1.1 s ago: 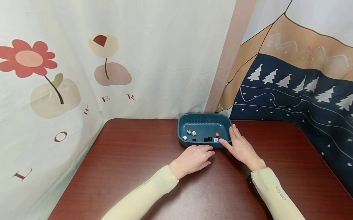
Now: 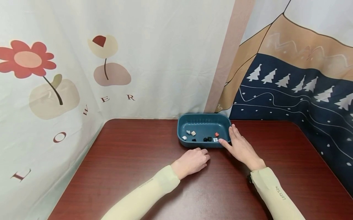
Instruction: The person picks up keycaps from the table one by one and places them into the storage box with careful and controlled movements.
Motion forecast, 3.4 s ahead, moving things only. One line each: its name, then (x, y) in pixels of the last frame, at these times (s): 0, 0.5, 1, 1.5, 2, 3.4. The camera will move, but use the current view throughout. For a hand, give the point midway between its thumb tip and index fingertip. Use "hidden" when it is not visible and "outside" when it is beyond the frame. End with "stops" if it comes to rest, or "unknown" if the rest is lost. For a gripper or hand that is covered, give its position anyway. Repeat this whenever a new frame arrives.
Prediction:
small dark keycap: hidden hidden (206, 163) (206, 160) (205, 146) (195, 135)
left hand: (202, 162) (198, 162) (197, 163) (197, 158) (200, 147) (191, 135)

